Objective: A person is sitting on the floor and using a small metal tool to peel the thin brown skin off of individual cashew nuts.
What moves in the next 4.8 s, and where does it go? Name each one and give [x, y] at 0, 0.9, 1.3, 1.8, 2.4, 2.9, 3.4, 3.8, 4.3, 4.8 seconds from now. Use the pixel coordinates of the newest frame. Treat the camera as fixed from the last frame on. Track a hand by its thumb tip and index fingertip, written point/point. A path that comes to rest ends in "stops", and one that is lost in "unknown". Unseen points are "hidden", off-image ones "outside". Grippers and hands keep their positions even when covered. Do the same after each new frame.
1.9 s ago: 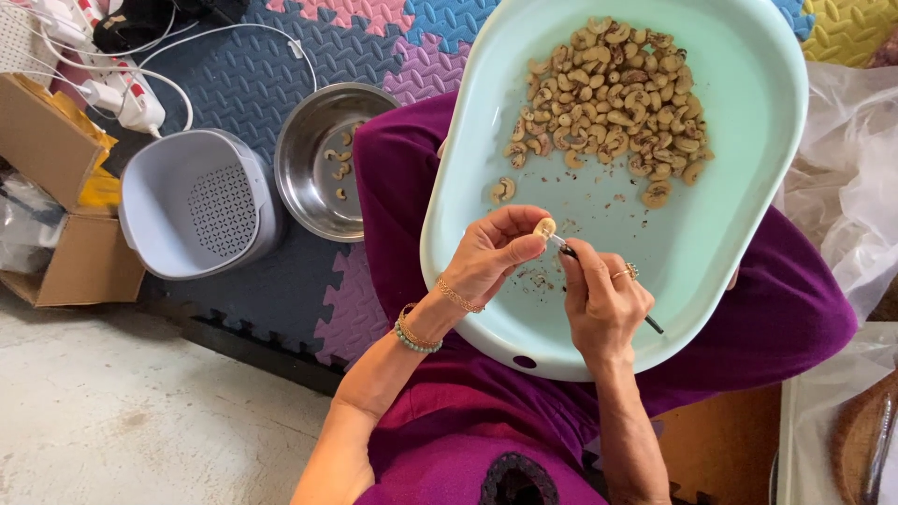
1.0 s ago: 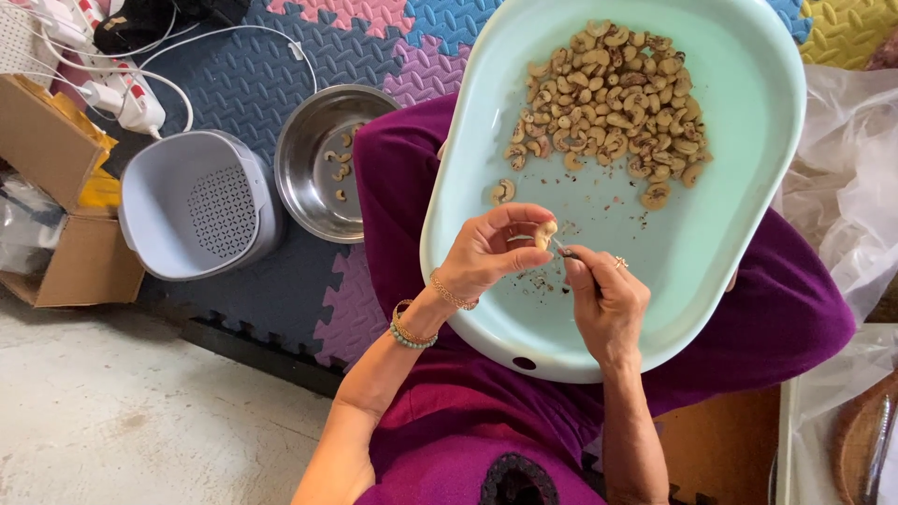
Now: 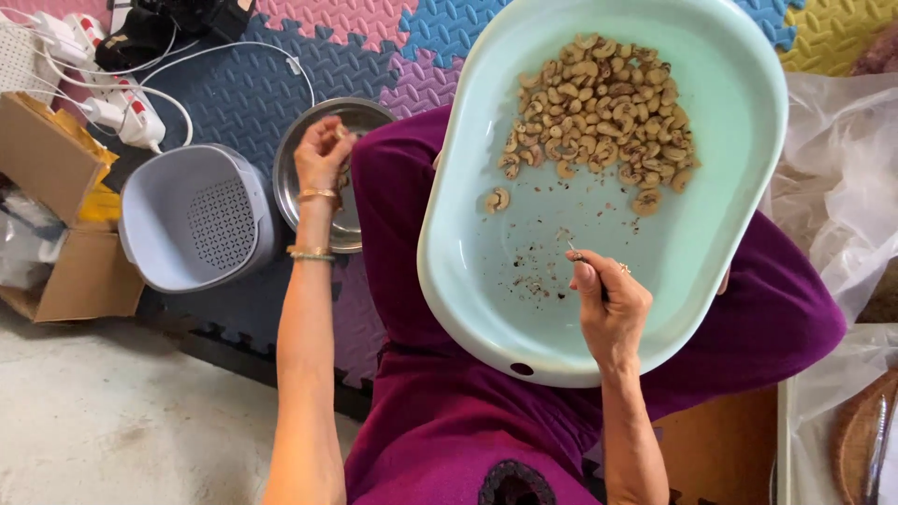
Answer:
small black-handled peeling knife: [585, 264] [590, 264] [603, 259] [590, 254] [587, 257] [590, 258] [582, 260] [586, 259] [578, 261] [586, 257]
cashew nut: hidden hidden hidden [567, 218] [568, 225] [564, 237] [564, 230] [561, 237] stops
left hand: [357, 135]/[340, 119] [522, 83]/[531, 73] [559, 120]/[569, 116] [559, 236]/[565, 206] [562, 238]/[565, 220] [559, 252]/[562, 231] [558, 243]/[561, 223] [556, 250]/[558, 232] stops
right hand: [583, 261]/[568, 257] [585, 267]/[576, 256] [600, 260]/[586, 252] [589, 256]/[582, 246] [586, 257]/[580, 248] [587, 256]/[580, 251] stops

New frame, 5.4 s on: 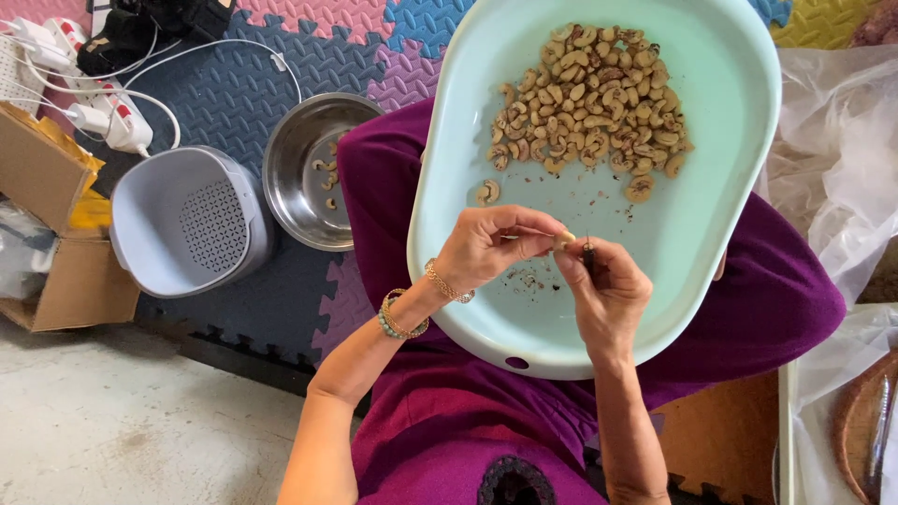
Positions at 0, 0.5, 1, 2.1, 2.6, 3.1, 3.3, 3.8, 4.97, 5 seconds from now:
small black-handled peeling knife: [588, 258] [590, 259] [593, 263] [608, 268] [613, 271] [628, 255] [615, 239] [618, 241] [572, 251] [572, 251]
cashew nut: hidden hidden hidden hidden hidden [574, 170] [581, 221] [580, 225] [555, 225] [555, 224]
left hand: [552, 241]/[562, 224] [550, 241]/[560, 222] [547, 247]/[562, 214] [325, 137]/[303, 115] [556, 88]/[577, 89] [562, 181]/[577, 164] [566, 227]/[582, 205] [571, 239]/[585, 215] [548, 238]/[566, 215] [548, 238]/[566, 215]
right hand: [560, 254]/[567, 247] [559, 257]/[565, 242] [562, 263]/[564, 247] [590, 257]/[582, 248] [595, 258]/[584, 246] [610, 242]/[604, 227] [590, 230]/[595, 216] [584, 228]/[595, 221] [573, 251]/[562, 245] [572, 252]/[563, 245]

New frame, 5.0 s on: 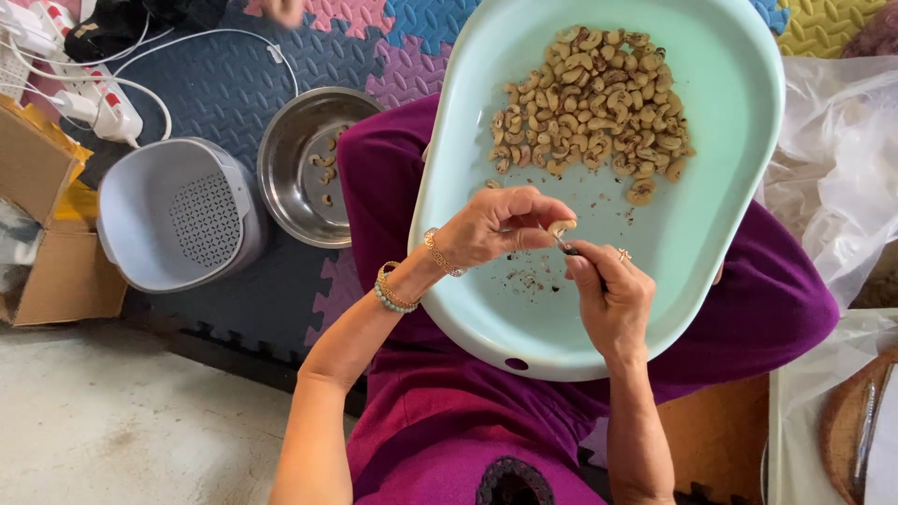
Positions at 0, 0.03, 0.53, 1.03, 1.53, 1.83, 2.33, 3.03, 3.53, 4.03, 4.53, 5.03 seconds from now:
small black-handled peeling knife: [575, 254] [575, 254] [574, 252] [589, 249] [576, 250] [575, 250] [583, 249] [599, 250] [576, 251] [576, 252] [581, 253] [573, 251]
cashew nut: [560, 227] [560, 227] [558, 231] [555, 225] [553, 223] [552, 220] [552, 224] [550, 224] [548, 219] stops
left hand: [553, 241]/[571, 217] [553, 241]/[571, 218] [550, 245]/[566, 220] [544, 237]/[561, 215] [542, 235]/[560, 211] [544, 234]/[559, 208] [539, 227]/[559, 219] [536, 226]/[553, 222] [536, 223]/[555, 213] [536, 229]/[548, 217] stops
right hand: [576, 254]/[566, 248] [576, 255]/[566, 248] [571, 253]/[568, 245] [596, 249]/[587, 244] [580, 252]/[568, 244] [572, 253]/[567, 241] [578, 250]/[577, 240] [589, 240]/[597, 233] [571, 251]/[570, 242] stops

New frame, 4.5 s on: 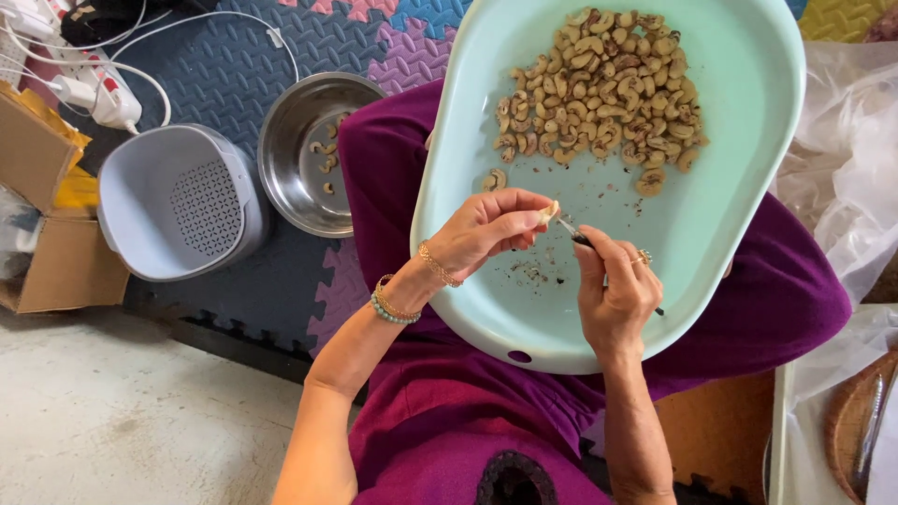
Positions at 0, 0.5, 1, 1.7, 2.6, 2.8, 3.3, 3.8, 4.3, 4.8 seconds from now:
small black-handled peeling knife: [588, 245] [579, 243] [606, 244] [604, 245] [607, 240] [610, 237] [637, 242] [628, 250] [592, 264] [577, 267]
cashew nut: [549, 212] [548, 214] [547, 214] [311, 122] hidden hidden hidden hidden hidden hidden
cashew nut: hidden hidden hidden hidden hidden hidden [593, 240] [577, 253] [557, 247] [551, 248]
left hand: [536, 217]/[552, 211] [538, 222]/[550, 211] [530, 213]/[551, 213] [310, 126]/[303, 113] [533, 115]/[540, 108] [540, 124]/[542, 116] [593, 252]/[606, 228] [574, 264]/[587, 237] [559, 269]/[574, 231] [553, 273]/[571, 228]
right hand: [581, 241]/[583, 231] [574, 241]/[575, 231] [601, 241]/[601, 229] [597, 239]/[591, 233] [603, 238]/[597, 227] [608, 237]/[600, 229] [606, 237]/[604, 229] [590, 248]/[599, 247] [599, 264]/[580, 254] [580, 269]/[569, 259]

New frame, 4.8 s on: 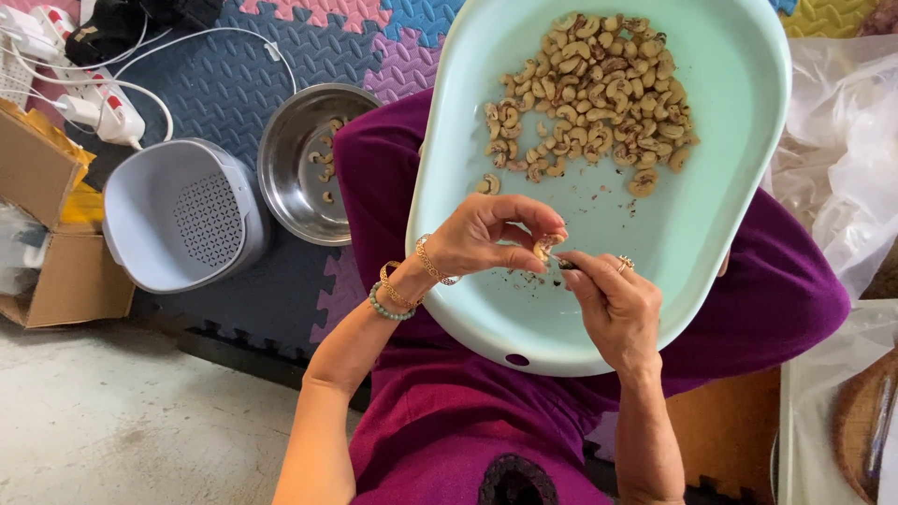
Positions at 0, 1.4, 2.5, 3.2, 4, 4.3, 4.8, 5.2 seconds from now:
small black-handled peeling knife: [571, 267] [572, 257] [568, 254] [587, 248] [577, 256] [565, 265] stops
cashew nut: [543, 248] [533, 246] [534, 240] stops
left hand: [546, 273]/[562, 227] [540, 270]/[534, 217] [542, 263]/[519, 211] [536, 251]/[515, 209] [538, 263]/[514, 213] [539, 268]/[525, 219] stops
right hand: [573, 268]/[563, 259] [569, 254]/[574, 242] [560, 254]/[560, 244] [578, 243]/[584, 233] [569, 254]/[568, 245] [559, 265]/[553, 258] stops

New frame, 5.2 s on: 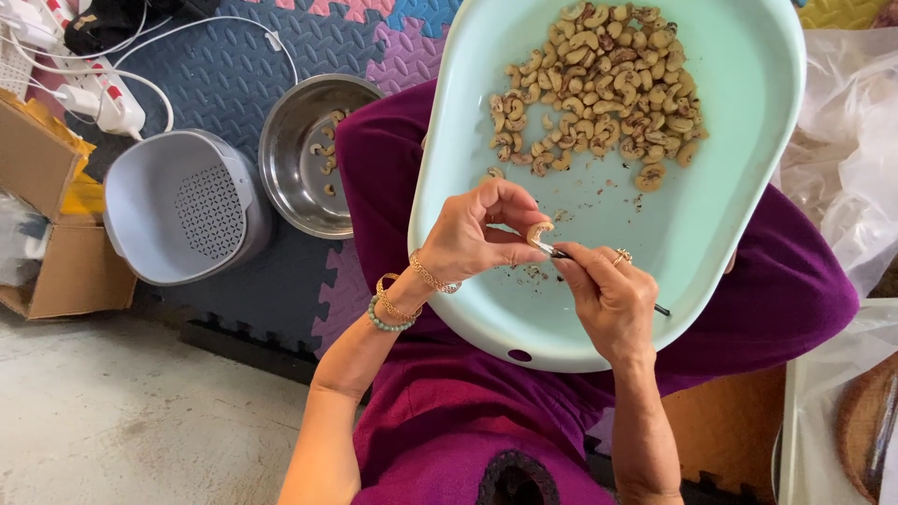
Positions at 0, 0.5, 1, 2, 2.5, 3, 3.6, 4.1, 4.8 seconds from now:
small black-handled peeling knife: [568, 258] [569, 254] [569, 255] [573, 242] [564, 250] [574, 236] [561, 250] stops
left hand: [545, 260]/[535, 211] [545, 259]/[529, 208] [544, 254]/[536, 218] [542, 256]/[529, 221] [538, 244]/[524, 213] [541, 255]/[525, 223] [536, 241]/[529, 209] [540, 249]/[529, 218] [542, 249]/[527, 218]
right hand: [565, 259]/[559, 251] [564, 253]/[560, 247] [562, 254]/[560, 246] [567, 241]/[564, 234] [558, 249]/[555, 243] [568, 235]/[567, 227] [554, 249]/[548, 243] stops

